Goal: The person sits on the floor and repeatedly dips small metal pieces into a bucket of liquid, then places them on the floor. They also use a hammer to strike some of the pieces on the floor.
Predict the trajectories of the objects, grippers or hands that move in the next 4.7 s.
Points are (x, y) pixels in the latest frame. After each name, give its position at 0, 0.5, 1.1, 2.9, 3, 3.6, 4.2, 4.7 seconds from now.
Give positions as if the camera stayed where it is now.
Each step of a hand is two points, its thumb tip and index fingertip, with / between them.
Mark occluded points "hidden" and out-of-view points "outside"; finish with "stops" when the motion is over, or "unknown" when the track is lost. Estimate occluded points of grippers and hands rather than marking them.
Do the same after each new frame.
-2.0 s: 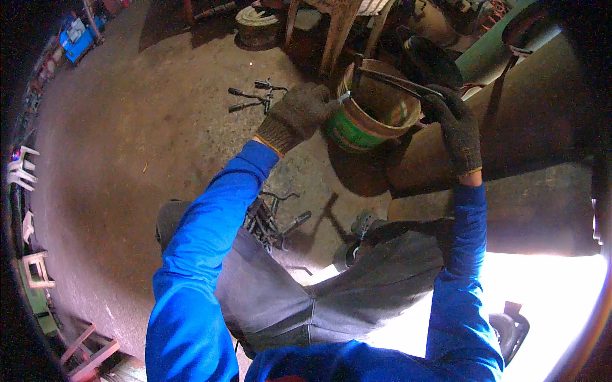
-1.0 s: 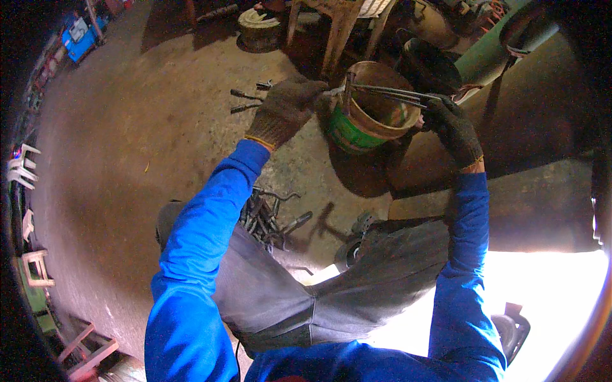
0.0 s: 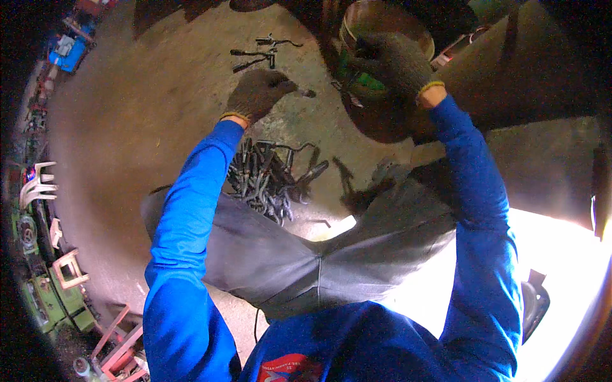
chipping hammer with wire handle: (361, 53) (352, 39) hidden (271, 99) (271, 99) (278, 94) stops
bent metal rod with socket end: (298, 91) (240, 122) (241, 169) hidden hidden hidden hidden hidden
bent metal rod with socket end: hidden hidden hidden (242, 77) (242, 77) (240, 77) (273, 99) (255, 103)
left hand: (293, 87)/(287, 85) (205, 123)/(209, 130) (230, 189)/(235, 190) (227, 198)/(228, 192) (225, 197)/(226, 191) (209, 192)/(212, 191) (254, 150)/(253, 150) (257, 129)/(254, 133)
right hand: (357, 58)/(367, 47) (335, 51)/(349, 44) (307, 51)/(317, 42) (290, 98)/(293, 95) (291, 98)/(293, 95) (268, 72)/(270, 68) (284, 107)/(285, 106) (255, 136)/(252, 129)

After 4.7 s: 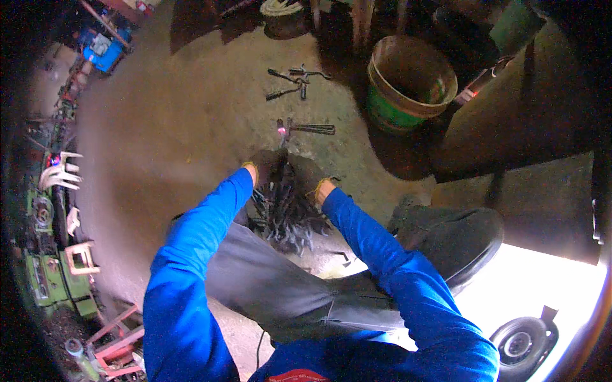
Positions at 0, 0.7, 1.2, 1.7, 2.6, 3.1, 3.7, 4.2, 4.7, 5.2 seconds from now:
chipping hammer with wire handle: (308, 128) (308, 128) (304, 137) (321, 116) hidden hidden (435, 61) (414, 43) (433, 49) (430, 45)
bent metal rod with socket end: (284, 138) (266, 132) (259, 133) (258, 146) (288, 145) (304, 112) (383, 69) (380, 72) (400, 73) (395, 71)
left hand: (285, 162)/(281, 165) (260, 151)/(259, 147) (249, 157)/(246, 144) (263, 156)/(264, 140) (274, 162)/(275, 151) (286, 133)/(284, 125) (373, 90)/(375, 86) (375, 85)/(380, 78) (393, 90)/(393, 82) (389, 93)/(390, 82)
right hand: (282, 169)/(279, 162) (295, 151)/(295, 147) (324, 142)/(325, 137) (346, 100)/(351, 97) (413, 75)/(419, 76) (398, 91)/(405, 91) (448, 53)/(456, 52) (436, 43)/(443, 39) (451, 49)/(455, 45) (452, 48)/(457, 45)

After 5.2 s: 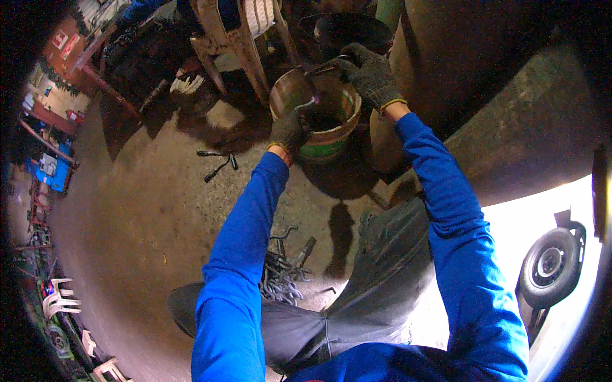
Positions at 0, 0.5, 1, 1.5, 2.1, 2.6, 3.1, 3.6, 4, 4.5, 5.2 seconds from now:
chipping hammer with wire handle: (322, 68) (328, 70) (326, 73) (344, 68) hidden hidden (329, 78) (314, 67) (316, 69) (314, 72) (309, 74)
bent metal rod with socket end: (306, 105) (312, 105) (310, 105) (312, 107) (289, 112) (311, 90) (297, 114) (304, 109) (303, 109) (301, 108) (295, 109)
left hand: (311, 127)/(308, 116) (312, 127)/(312, 112) (310, 127)/(309, 114) (306, 132)/(302, 120) (290, 139)/(285, 136) (292, 126)/(288, 121) (293, 122)/(285, 120) (299, 117)/(292, 119) (297, 115)/(290, 118) (296, 114)/(290, 116) (293, 117)/(286, 121)
right hand: (342, 61)/(347, 53) (345, 62)/(350, 54) (340, 65)/(346, 57) (351, 61)/(358, 55) (333, 106)/(336, 96) (339, 113)/(343, 107) (335, 64)/(344, 65) (324, 58)/(327, 56) stops

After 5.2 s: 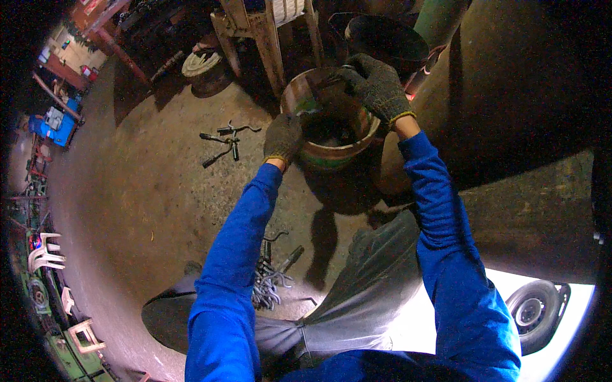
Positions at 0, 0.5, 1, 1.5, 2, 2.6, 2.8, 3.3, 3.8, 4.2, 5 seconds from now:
chipping hammer with wire handle: (328, 80) (331, 81) (342, 84) hidden hidden (344, 73) (341, 75) (344, 74) (347, 72) (343, 74) hidden
bent metal rod with socket end: (306, 112) (310, 111) (299, 115) (297, 112) (295, 114) (320, 114) (318, 114) (322, 114) (325, 112) (318, 113) (297, 135)
left hand: (302, 121)/(294, 123) (302, 128)/(307, 119) (296, 134)/(294, 128) (296, 140)/(288, 131) (281, 129)/(280, 131) (309, 123)/(305, 120) (308, 122)/(302, 120) (311, 124)/(310, 116) (310, 127)/(311, 116) (304, 127)/(301, 123) (293, 173)/(296, 171)
right hand: (347, 70)/(353, 63) (348, 71)/(354, 64) (351, 75)/(360, 72) (353, 121)/(354, 116) (348, 104)/(353, 98) (363, 61)/(367, 60) (361, 64)/(366, 60) unknown

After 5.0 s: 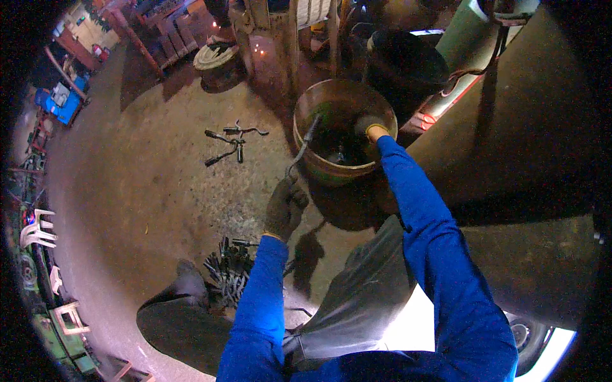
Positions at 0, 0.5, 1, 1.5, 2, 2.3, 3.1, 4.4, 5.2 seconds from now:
left hand: (297, 185)/(300, 182) (312, 176)/(309, 165) (294, 172)/(303, 169) (298, 172)/(302, 164) (302, 174)/(305, 168) (279, 168)/(284, 162) (289, 163)/(294, 165) (281, 168)/(288, 169) (287, 162)/(294, 160)
right hand: (358, 118)/(361, 110) (345, 127)/(349, 120) (354, 121)/(360, 114) (393, 64)/(394, 64) (394, 63)/(394, 60) (389, 63)/(391, 60) (392, 66)/(391, 66) (352, 126)/(359, 120) (398, 73)/(393, 70)

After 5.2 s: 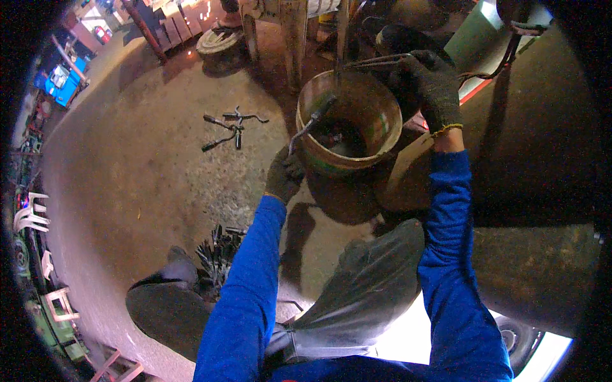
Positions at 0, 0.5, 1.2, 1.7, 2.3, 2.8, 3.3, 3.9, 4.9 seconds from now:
chipping hammer with wire handle: (371, 63) (369, 61) (392, 91) (373, 103) (345, 99) (280, 215) (278, 216) (276, 217) (267, 201)
bent metal rod with socket end: (308, 127) (307, 124) (309, 119) (316, 111) (247, 156) (249, 207) (246, 213) (246, 212) (253, 207)
left hand: (286, 149)/(294, 146) (284, 159)/(292, 150) (295, 141)/(294, 133) (308, 98)/(298, 94) (227, 161)/(226, 166) (241, 210)/(240, 202) (240, 207)/(234, 206) (238, 207)/(232, 206) (244, 206)/(241, 202)
right hand: (406, 58)/(401, 56) (402, 59)/(403, 57) (408, 77)/(415, 76) (381, 96)/(391, 92) (359, 98)/(375, 95) (284, 218)/(295, 214) (282, 225)/(295, 215) (279, 231)/(289, 223) (264, 222)/(274, 220)

